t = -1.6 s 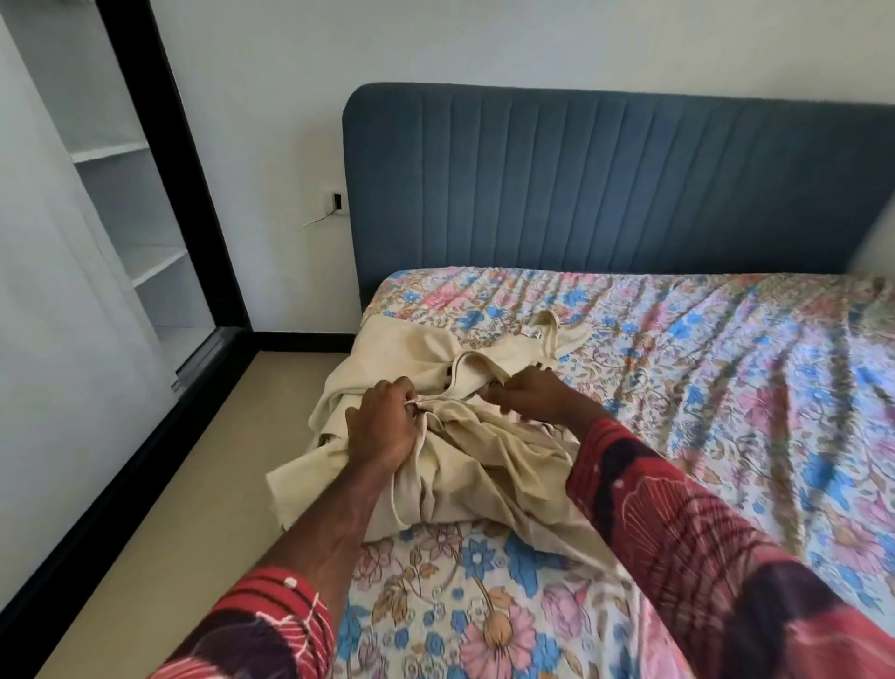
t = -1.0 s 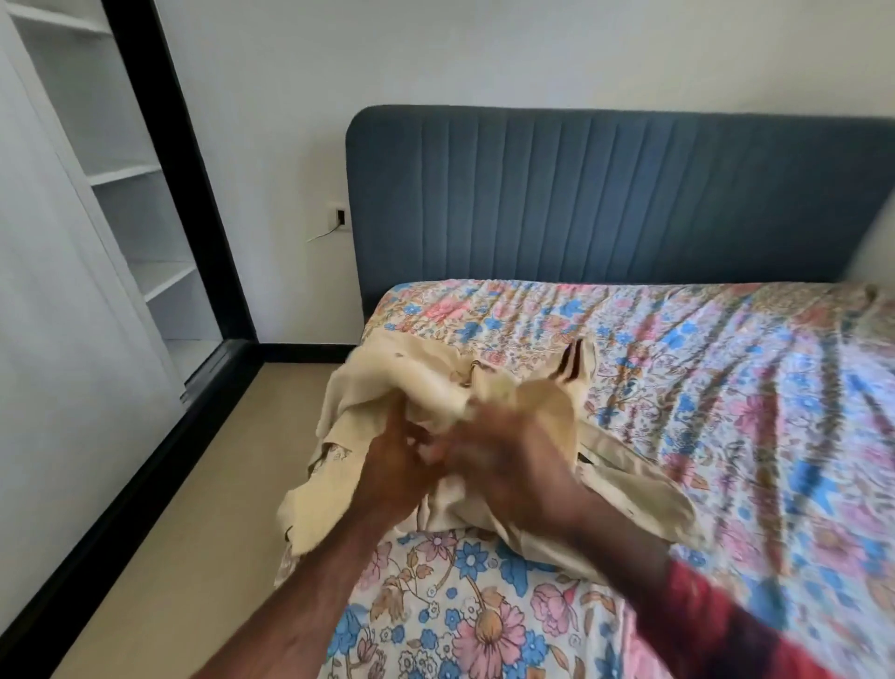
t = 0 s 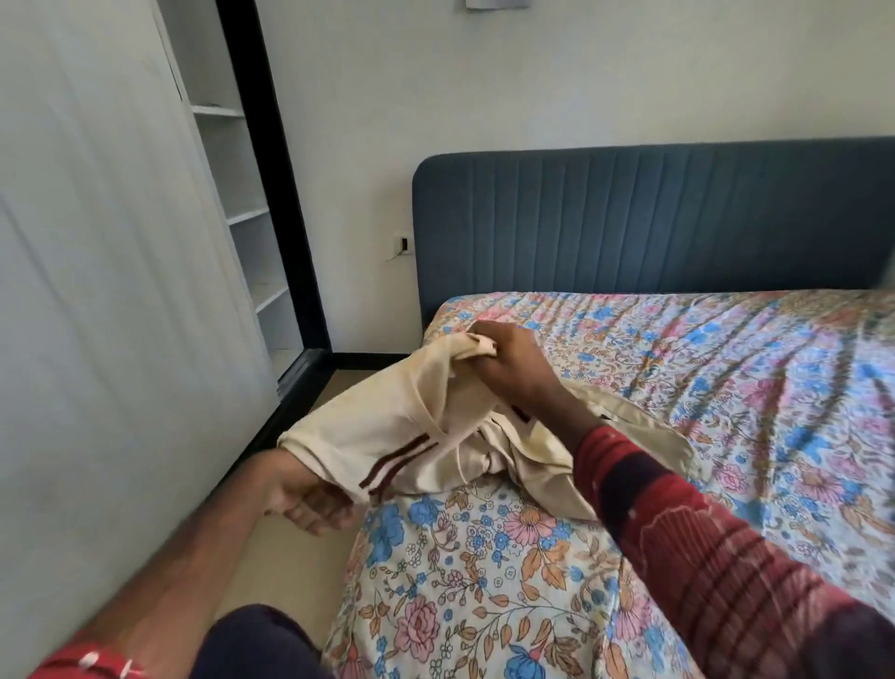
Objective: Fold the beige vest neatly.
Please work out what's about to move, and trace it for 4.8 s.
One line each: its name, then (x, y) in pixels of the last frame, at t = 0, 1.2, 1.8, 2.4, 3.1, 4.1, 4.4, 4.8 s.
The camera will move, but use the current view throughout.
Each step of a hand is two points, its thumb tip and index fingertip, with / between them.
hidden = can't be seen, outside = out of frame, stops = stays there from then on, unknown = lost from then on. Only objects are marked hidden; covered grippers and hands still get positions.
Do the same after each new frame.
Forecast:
beige sleeveless vest: (413, 420) (456, 298) (591, 407) (786, 400) (601, 548) (567, 584) (579, 619) (605, 669)
left hand: (339, 474)/(346, 487) (327, 25)/(362, 37) (375, 131)/(395, 157) outside (454, 333)/(456, 344) (441, 486)/(429, 511) (437, 559)/(406, 586) (434, 650)/outside
right hand: (465, 354)/(470, 359) (796, 15)/outside (833, 73)/(822, 79) outside (725, 326)/(728, 349) (655, 515)/(656, 496) (716, 644)/(730, 593) outside

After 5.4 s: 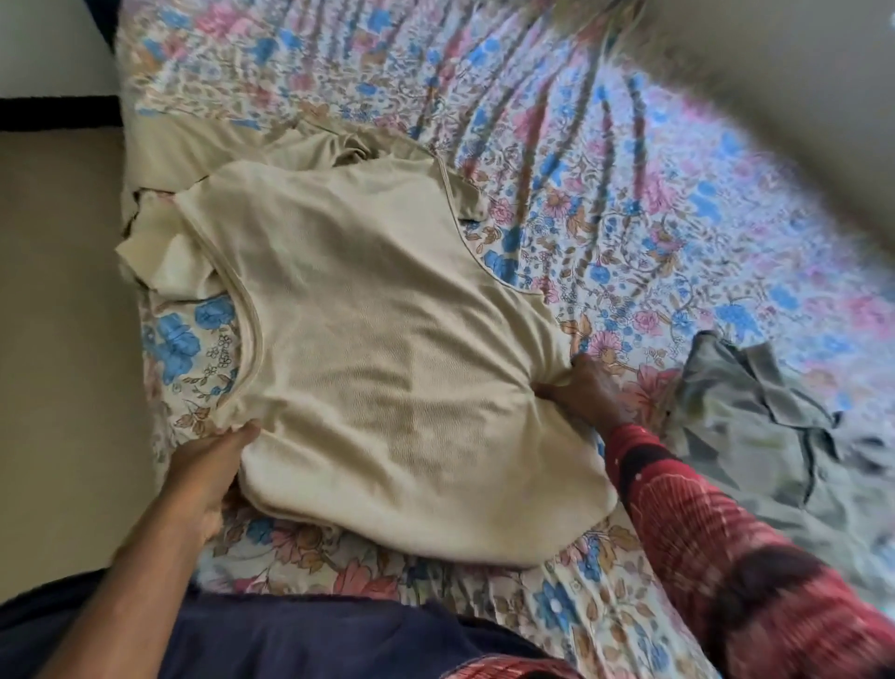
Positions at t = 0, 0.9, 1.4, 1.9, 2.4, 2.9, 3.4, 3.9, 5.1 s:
beige sleeveless vest: (392, 371) (423, 424) (439, 457) (439, 460) (440, 457) (454, 415) (451, 403) (454, 419) (420, 308)
left hand: (263, 421)/(259, 428) (369, 611)/(333, 556) (321, 616)/(324, 596) (310, 568)/(293, 576) (307, 555)/(281, 581) (350, 673)/(313, 631) (377, 653)/(318, 560) (517, 574)/(473, 494) (247, 320)/(254, 305)
right hand: (529, 391)/(570, 374) (564, 460)/(587, 469) (626, 460)/(604, 459) (639, 457)/(672, 412) (660, 454)/(657, 421) (274, 498)/(262, 482) (245, 405)/(247, 392) (420, 403)/(405, 358) (279, 310)/(261, 309)

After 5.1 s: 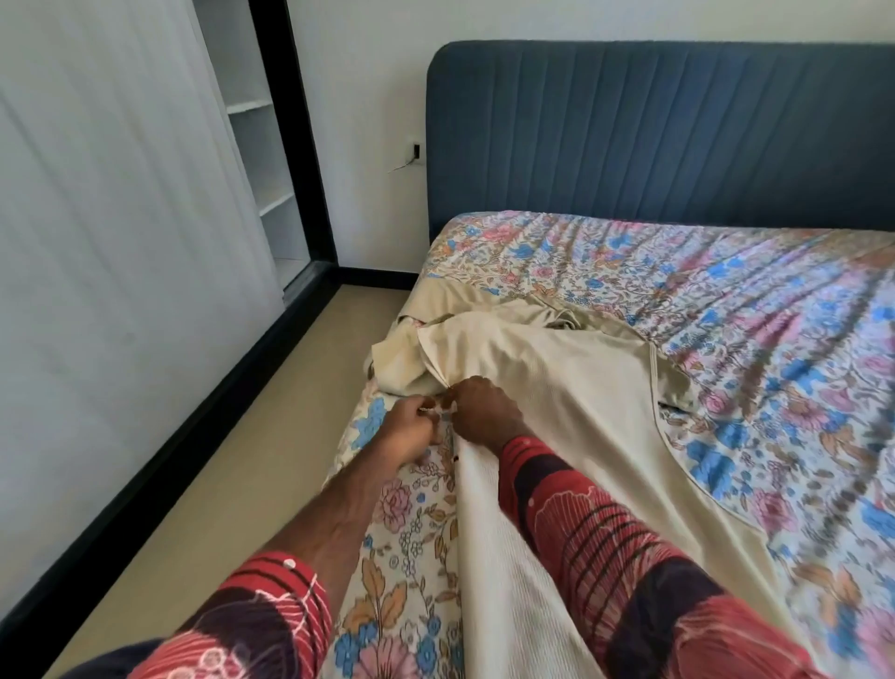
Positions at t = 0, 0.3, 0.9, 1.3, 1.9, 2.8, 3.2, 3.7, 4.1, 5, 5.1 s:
beige sleeveless vest: (587, 462) (585, 452) (569, 510) (623, 577) (584, 557) (609, 600) (601, 624) (578, 581) (566, 511) (562, 498) (562, 500)
left hand: (428, 412)/(438, 403) (442, 346)/(434, 352) (502, 361)/(498, 336) (629, 467)/(633, 465) (820, 573)/(757, 543) (608, 478)/(613, 488) (607, 529)/(583, 515) (578, 461)/(564, 453) (584, 421)/(587, 389) (597, 431)/(580, 396) (587, 429)/(580, 404)
right hand: (455, 412)/(442, 408) (469, 418)/(453, 393) (523, 450)/(510, 416) outside/(823, 633) outside outside outside (651, 534)/(648, 534) (656, 386)/(660, 383) (559, 343)/(561, 341) (594, 335)/(591, 338)

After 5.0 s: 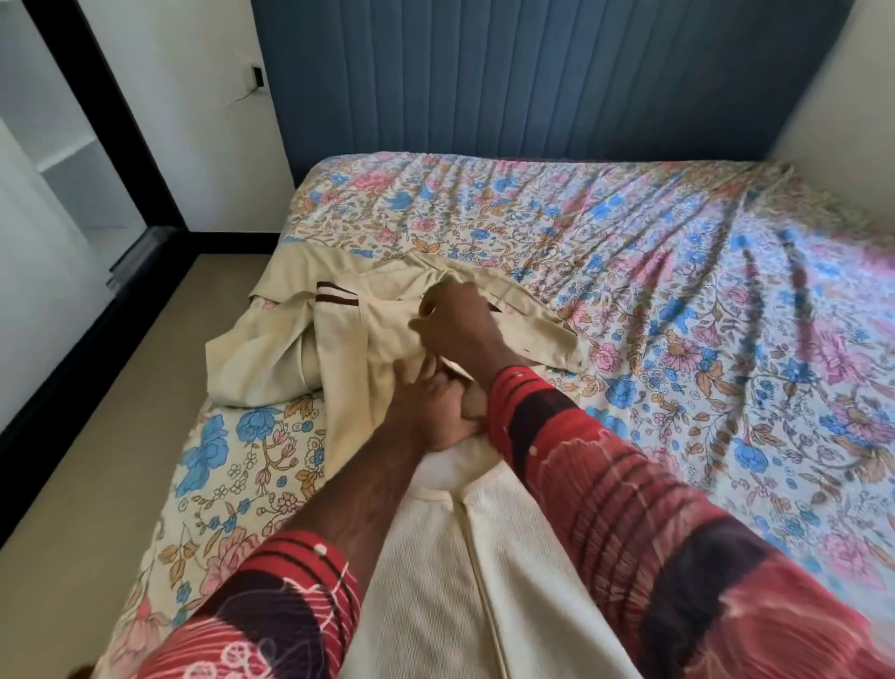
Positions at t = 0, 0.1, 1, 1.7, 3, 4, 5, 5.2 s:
beige sleeveless vest: (454, 497) (453, 501) (470, 593) outside (440, 562) (449, 616) (422, 526) (417, 499)
left hand: (486, 414)/(466, 373) (475, 415)/(466, 384) (371, 661)/(421, 620) outside (356, 668)/(344, 661) outside (304, 398)/(307, 409) (318, 388)/(311, 394)
right hand: (433, 317)/(437, 314) (471, 304)/(469, 308) (570, 618)/(528, 568) outside (621, 604)/(629, 599) outside (508, 378)/(509, 386) (487, 377)/(497, 390)

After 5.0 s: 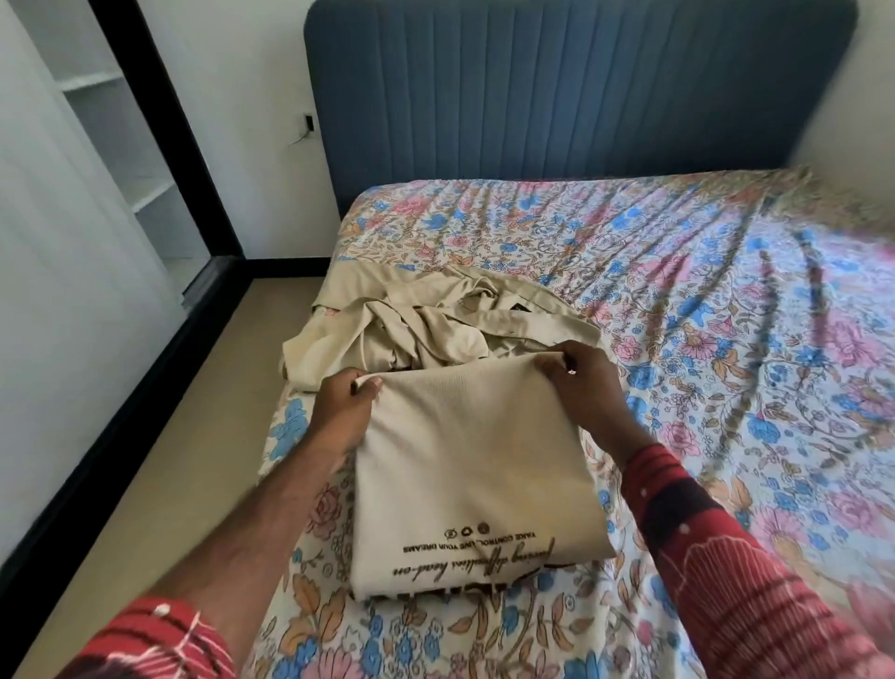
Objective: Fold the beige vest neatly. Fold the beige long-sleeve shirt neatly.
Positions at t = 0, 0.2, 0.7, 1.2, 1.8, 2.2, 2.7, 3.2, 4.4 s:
beige sleeveless vest: (473, 476) (466, 460) (471, 453) (583, 280) (471, 536) (473, 566) (467, 634) (443, 628) outside
left hand: (374, 377)/(376, 386) (382, 373)/(375, 378) (398, 399)/(393, 370) (444, 276)/(446, 242) (334, 494)/(330, 535) (384, 642)/(369, 643) (344, 583)/(320, 578) (329, 619)/(322, 633) outside
right hand: (540, 357)/(541, 365) (521, 361)/(531, 373) (526, 356)/(531, 356) (634, 310)/(667, 300) (408, 609)/(425, 578) (533, 471)/(547, 470) (609, 553)/(635, 551) (458, 480)/(480, 469) outside

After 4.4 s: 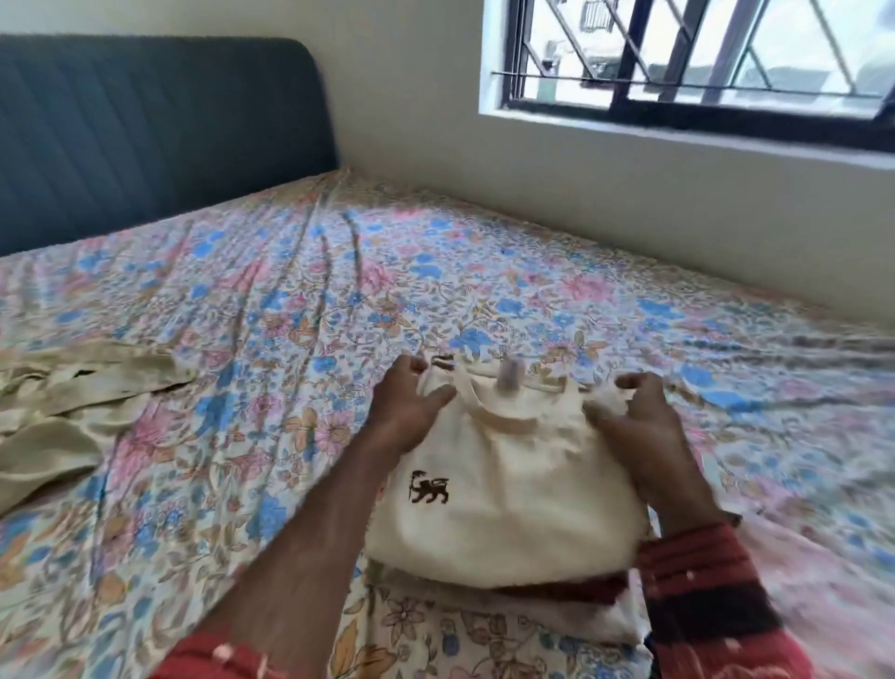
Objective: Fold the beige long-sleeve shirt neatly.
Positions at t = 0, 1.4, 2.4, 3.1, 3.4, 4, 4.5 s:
beige long-sleeve shirt: (49, 406) outside (61, 566) (109, 536) (11, 451) outside outside
left hand: (453, 385)/(429, 366) outside outside outside outside outside unknown
right hand: (585, 400)/(612, 382) outside/(1, 531) (120, 613)/(122, 615) outside outside outside outside

